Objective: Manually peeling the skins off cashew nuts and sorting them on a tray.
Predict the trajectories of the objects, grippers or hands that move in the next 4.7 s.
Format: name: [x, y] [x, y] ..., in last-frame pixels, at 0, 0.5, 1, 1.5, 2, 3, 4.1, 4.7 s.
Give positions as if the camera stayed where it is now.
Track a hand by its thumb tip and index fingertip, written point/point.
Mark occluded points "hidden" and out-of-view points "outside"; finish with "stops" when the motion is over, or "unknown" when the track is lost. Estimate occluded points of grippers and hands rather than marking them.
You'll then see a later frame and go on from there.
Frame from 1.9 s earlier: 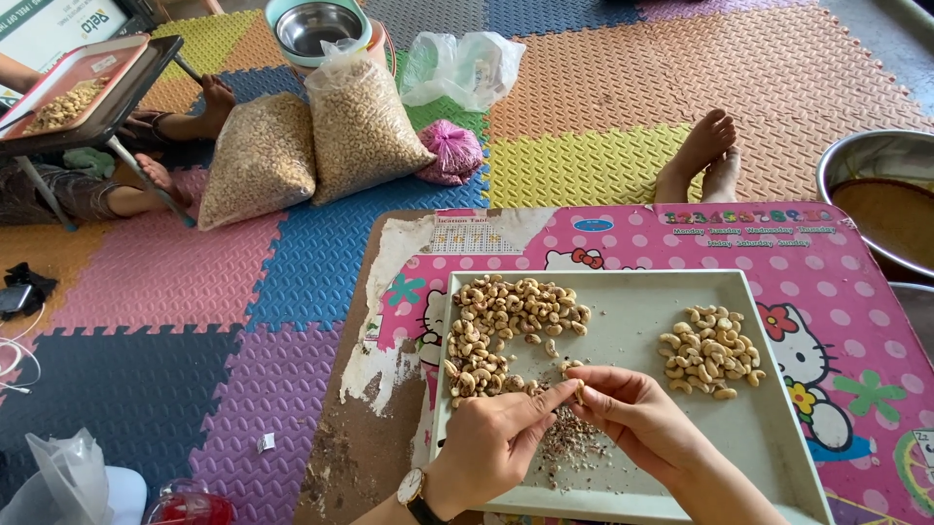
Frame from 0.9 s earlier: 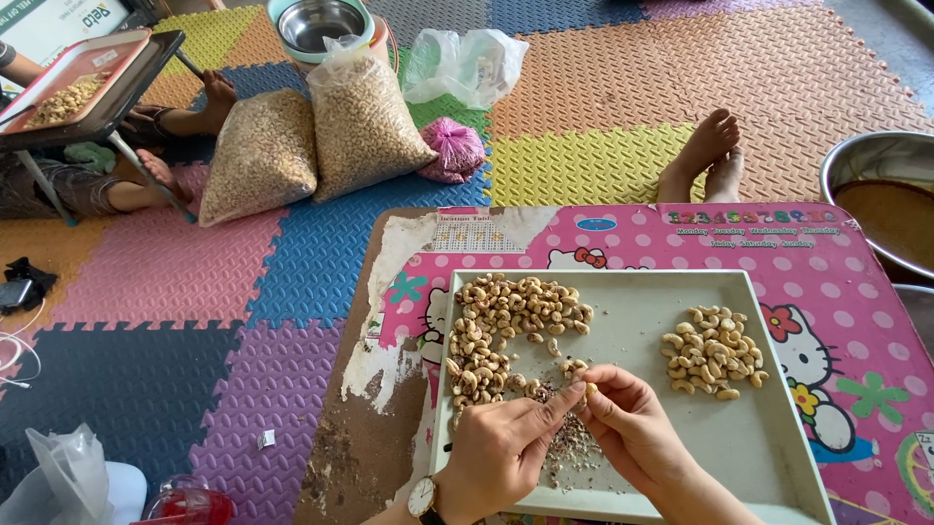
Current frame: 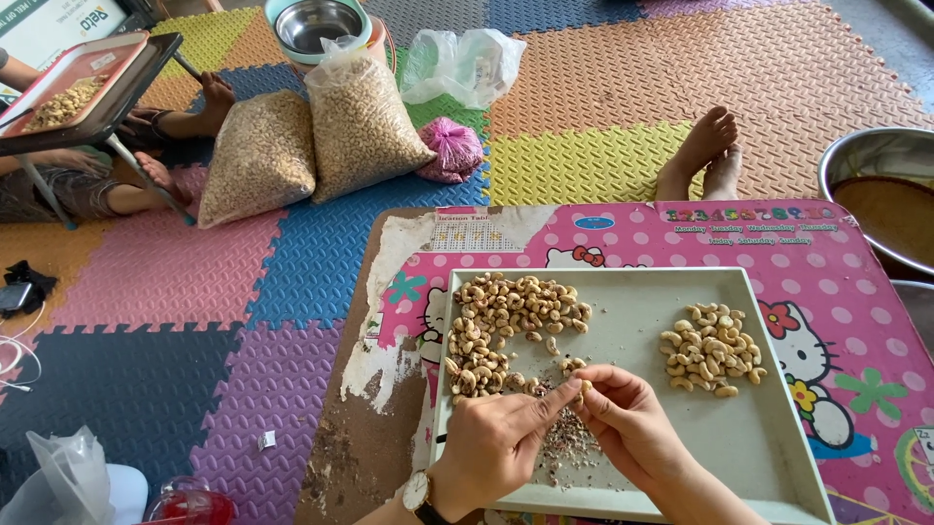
small black-handled peeling knife: hidden [509, 410] [508, 407] [508, 410] [514, 403] [534, 413] [511, 410] [521, 388]
left hand: [541, 419]/[577, 378] [537, 422]/[574, 377] [536, 420]/[572, 376] [538, 418]/[572, 372] [541, 407]/[572, 378] [551, 423]/[579, 375] [540, 407]/[518, 415] [535, 391]/[536, 380]
right hand: [590, 396]/[582, 377] [586, 398]/[579, 377] [585, 399]/[578, 378] [583, 399]/[576, 383] [585, 394]/[569, 373] [589, 400]/[585, 385] [604, 389]/[590, 380] [612, 353]/[604, 344]

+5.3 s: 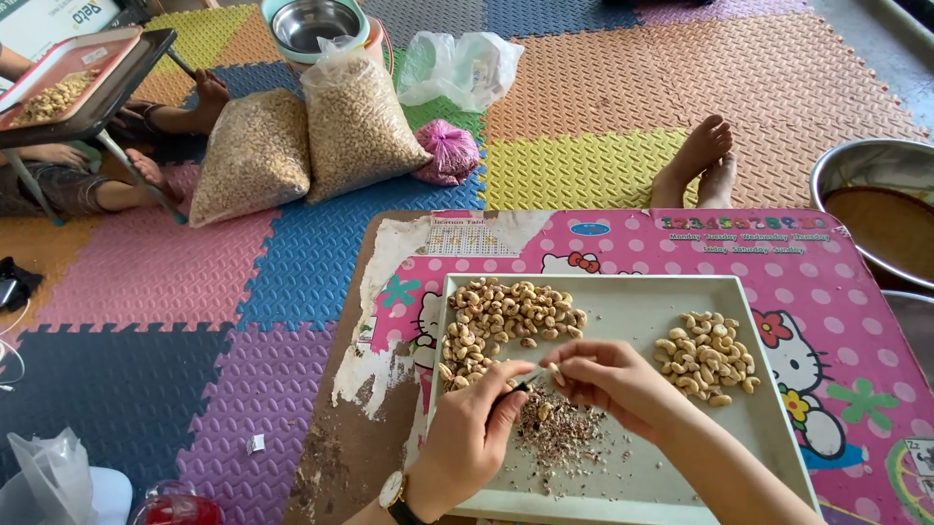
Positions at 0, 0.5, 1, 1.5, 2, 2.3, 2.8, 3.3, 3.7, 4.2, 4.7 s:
small black-handled peeling knife: [506, 397] [503, 413] stops
cashew nut with brown skin patches: [556, 375] [557, 392] [559, 393] [560, 394] [559, 394] [560, 394] [561, 395] [559, 396] [567, 393] [571, 397] [569, 401]
left hand: [523, 397]/[532, 366] [535, 416]/[552, 366] [531, 415]/[553, 364] [523, 415]/[555, 362] [532, 411]/[557, 365] [525, 416]/[557, 367] [529, 403]/[558, 367] [526, 417]/[558, 370] [536, 421]/[566, 382] [535, 427]/[568, 381] [529, 431]/[566, 382]
right hand: [565, 367]/[549, 365] [580, 393]/[557, 383] [573, 404]/[554, 380] [572, 403]/[561, 384] [573, 405]/[559, 379] [572, 405]/[561, 385] [574, 401]/[564, 385] [567, 409]/[557, 379] [570, 404]/[556, 378] [577, 410]/[563, 383] [575, 409]/[563, 391]

